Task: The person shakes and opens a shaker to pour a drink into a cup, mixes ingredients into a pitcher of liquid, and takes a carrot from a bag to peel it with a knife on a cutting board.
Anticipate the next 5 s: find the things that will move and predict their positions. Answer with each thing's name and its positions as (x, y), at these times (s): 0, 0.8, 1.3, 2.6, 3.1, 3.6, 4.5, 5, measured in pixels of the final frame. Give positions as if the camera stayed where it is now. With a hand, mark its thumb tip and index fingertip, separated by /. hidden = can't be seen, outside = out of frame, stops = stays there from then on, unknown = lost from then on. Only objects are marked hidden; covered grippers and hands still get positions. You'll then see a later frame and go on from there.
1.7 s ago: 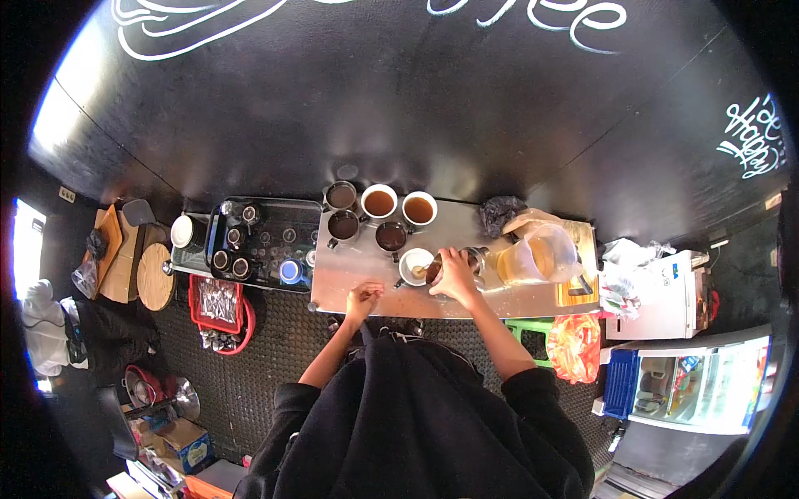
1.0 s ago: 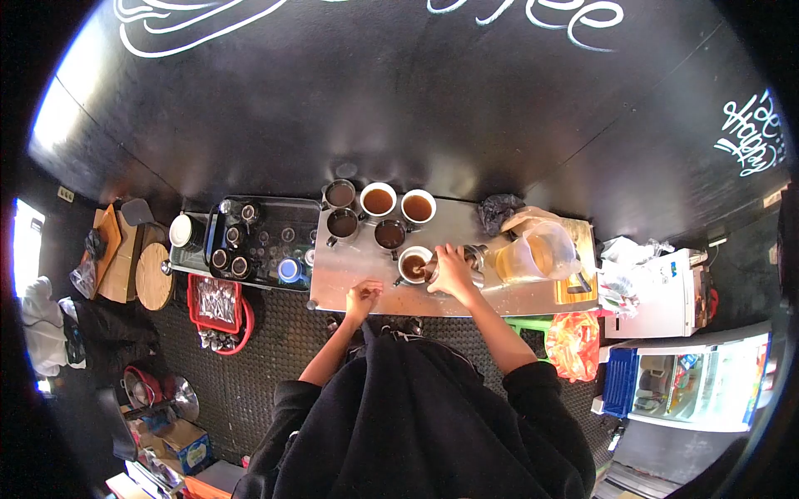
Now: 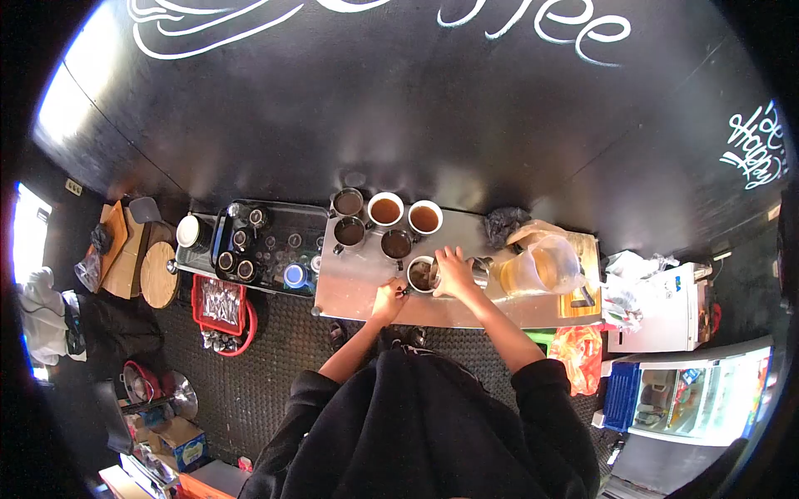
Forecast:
steel shaker body: (454, 272) (456, 262) (450, 267) (440, 280) (436, 292) (448, 288) (477, 277) (478, 253)
steel shaker lid: (481, 272) (481, 272) hidden (476, 272) (482, 270) (484, 272) (506, 260) (493, 236)
left hand: (407, 295)/(404, 289) (408, 298)/(402, 293) (405, 295)/(400, 294) (451, 303)/(434, 263) (446, 316)/(427, 275) (458, 311)/(441, 268) (487, 309)/(463, 257) (416, 302)/(398, 280)
right hand: (439, 296)/(440, 256) (428, 272)/(421, 257) (444, 286)/(435, 249) (482, 254)/(494, 263) (479, 280)/(478, 264) (474, 290)/(479, 258) (476, 294)/(509, 252) (469, 260)/(504, 233)

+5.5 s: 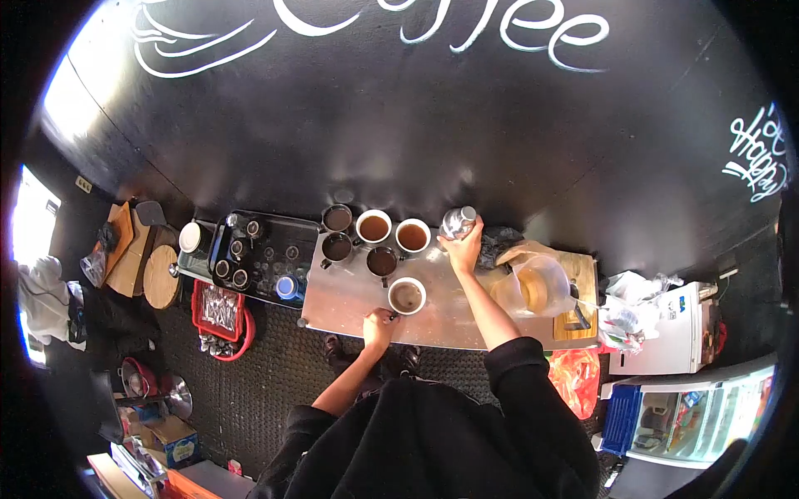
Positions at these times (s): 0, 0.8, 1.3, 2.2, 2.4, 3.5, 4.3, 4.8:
mug with white interior: (406, 296) (412, 280) (414, 276) (413, 267) stops
left hand: (399, 318)/(390, 315) (413, 301)/(402, 307) (414, 297)/(404, 301) (416, 287)/(406, 293) (415, 287)/(405, 293) (489, 263)/(490, 258) (486, 251)/(486, 251) (485, 239)/(481, 234)
right hand: (441, 239)/(475, 216) (453, 265)/(486, 245) (439, 295)/(457, 277) (454, 308)/(460, 304) (457, 319)/(459, 314) (604, 294)/(606, 286) (536, 260)/(540, 243) (547, 244)/(538, 239)

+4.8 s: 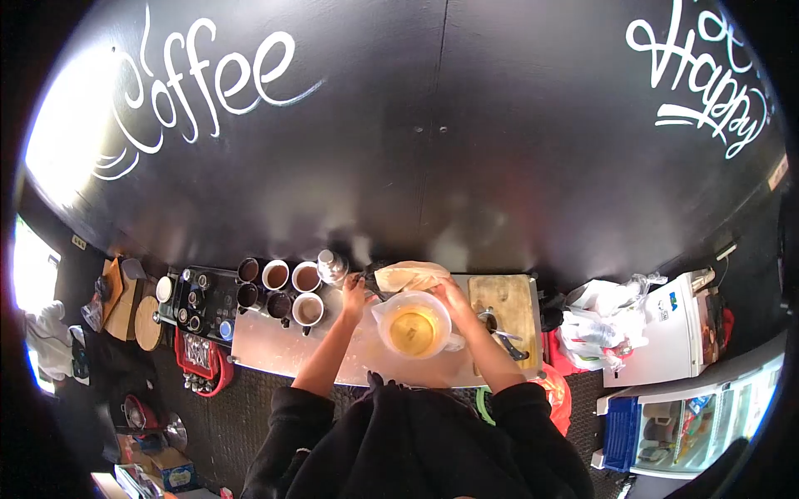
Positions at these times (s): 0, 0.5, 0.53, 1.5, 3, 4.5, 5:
brown paper packet: (411, 274) (414, 266) (415, 265) (406, 253) (409, 277) hidden hidden
black plastic bag: (376, 273) (382, 275) (383, 275) (395, 278) (414, 269) (425, 276) (414, 276)
left hand: (366, 278)/(363, 273) (396, 288)/(395, 254) (396, 283)/(395, 253) (381, 252)/(383, 243) (384, 270)/(383, 275) (409, 261)/(408, 255) (418, 269)/(416, 268)
right hand: (436, 275)/(428, 270) (435, 263)/(421, 258) (434, 262)/(421, 257) (437, 269)/(435, 267) (427, 279)/(431, 264) (446, 264)/(449, 257) (413, 262)/(412, 254)

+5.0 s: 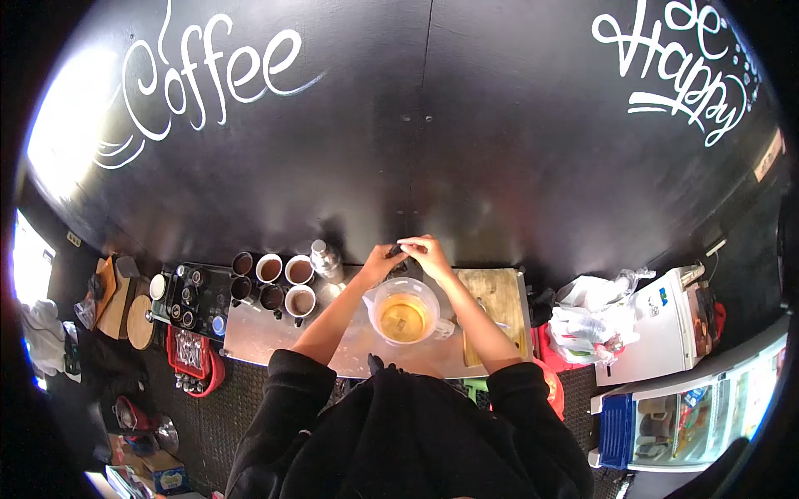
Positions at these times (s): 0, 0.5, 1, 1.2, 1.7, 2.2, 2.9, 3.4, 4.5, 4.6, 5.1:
clear plastic pitcher: (403, 313) (403, 313) (403, 313) (403, 313) (403, 313) (403, 313) (403, 313) (403, 313) (382, 305) (378, 302) (360, 278)
black plastic bag: (403, 264) (392, 264) (386, 263) (386, 262) (388, 264) (397, 265) (401, 268) (399, 277) stops
left hand: (407, 257)/(406, 257) (398, 256)/(400, 261) (392, 247)/(390, 255) (396, 249)/(396, 255) (390, 270)/(397, 265) (386, 271)/(395, 269) (382, 282)/(381, 275) (369, 270)/(375, 268) (353, 273)/(357, 273) (348, 273)/(349, 268) (336, 284)/(327, 276)
right hand: (402, 250)/(401, 243) (402, 254)/(402, 257) (399, 259)/(402, 258) (395, 272)/(398, 269) (395, 267)/(400, 253) (402, 266)/(400, 260) (429, 259)/(434, 263) (443, 278)/(438, 278) (413, 325)/(400, 328) (403, 327)/(392, 331) (364, 315)/(358, 318)

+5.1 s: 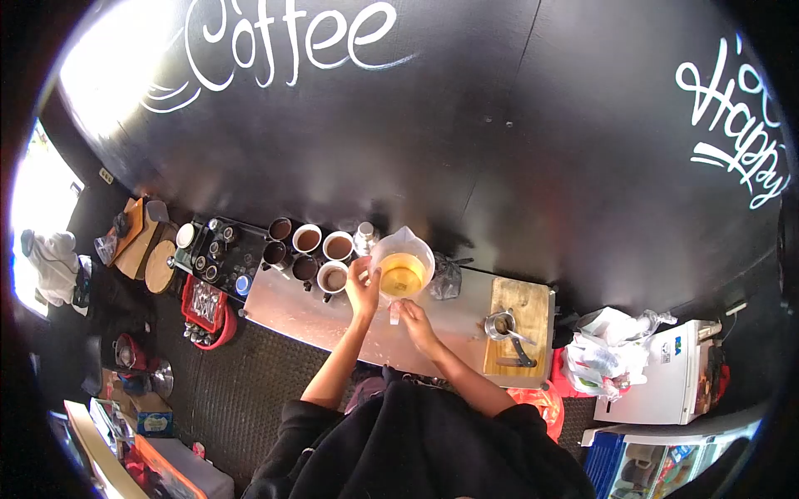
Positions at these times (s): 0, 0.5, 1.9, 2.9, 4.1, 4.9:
left hand: (377, 268)/(369, 259) (375, 268)/(368, 252) (375, 269)/(369, 253) (374, 267)/(368, 255) (505, 343)/(507, 308) (486, 308)/(479, 306)
right hand: (399, 305)/(391, 306) (393, 298)/(386, 296) (401, 296)/(394, 299) (451, 281)/(453, 257) (522, 350)/(529, 336) (547, 342)/(536, 334)

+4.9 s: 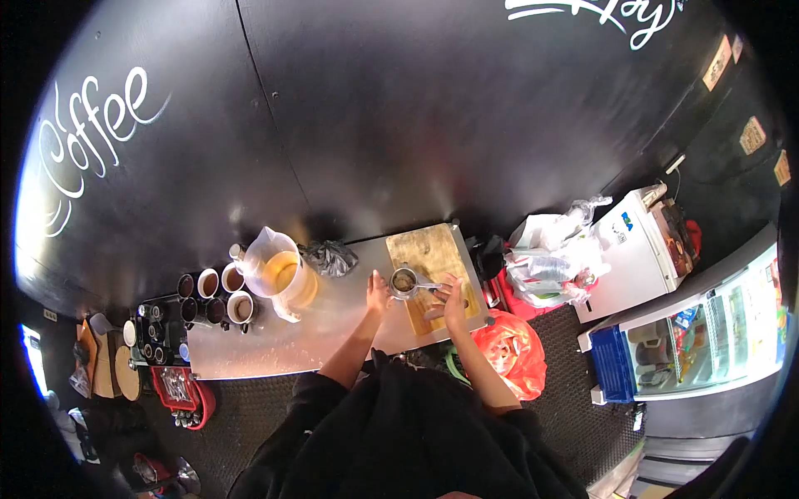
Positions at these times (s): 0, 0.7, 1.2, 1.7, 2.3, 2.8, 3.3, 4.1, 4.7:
small cup with metal strainer: (403, 282) (403, 285) (402, 289) (405, 287) (366, 297) (310, 337) (278, 336) (275, 331) (272, 316)
left hand: (383, 272)/(380, 273) (389, 289)/(391, 284) (388, 292)/(391, 286) (389, 288)/(390, 284) (349, 301)/(350, 299) (298, 340)/(302, 338) (270, 339)/(272, 339) (269, 342)/(268, 335) (265, 330)/(264, 325)
right hand: (457, 279)/(447, 275) (442, 277)/(422, 281) (429, 276)/(416, 284) (421, 280)/(417, 285) (378, 293)/(379, 294) (320, 331)/(318, 332) (282, 333)/(284, 334) (279, 326)/(282, 326) (282, 318)/(280, 314)

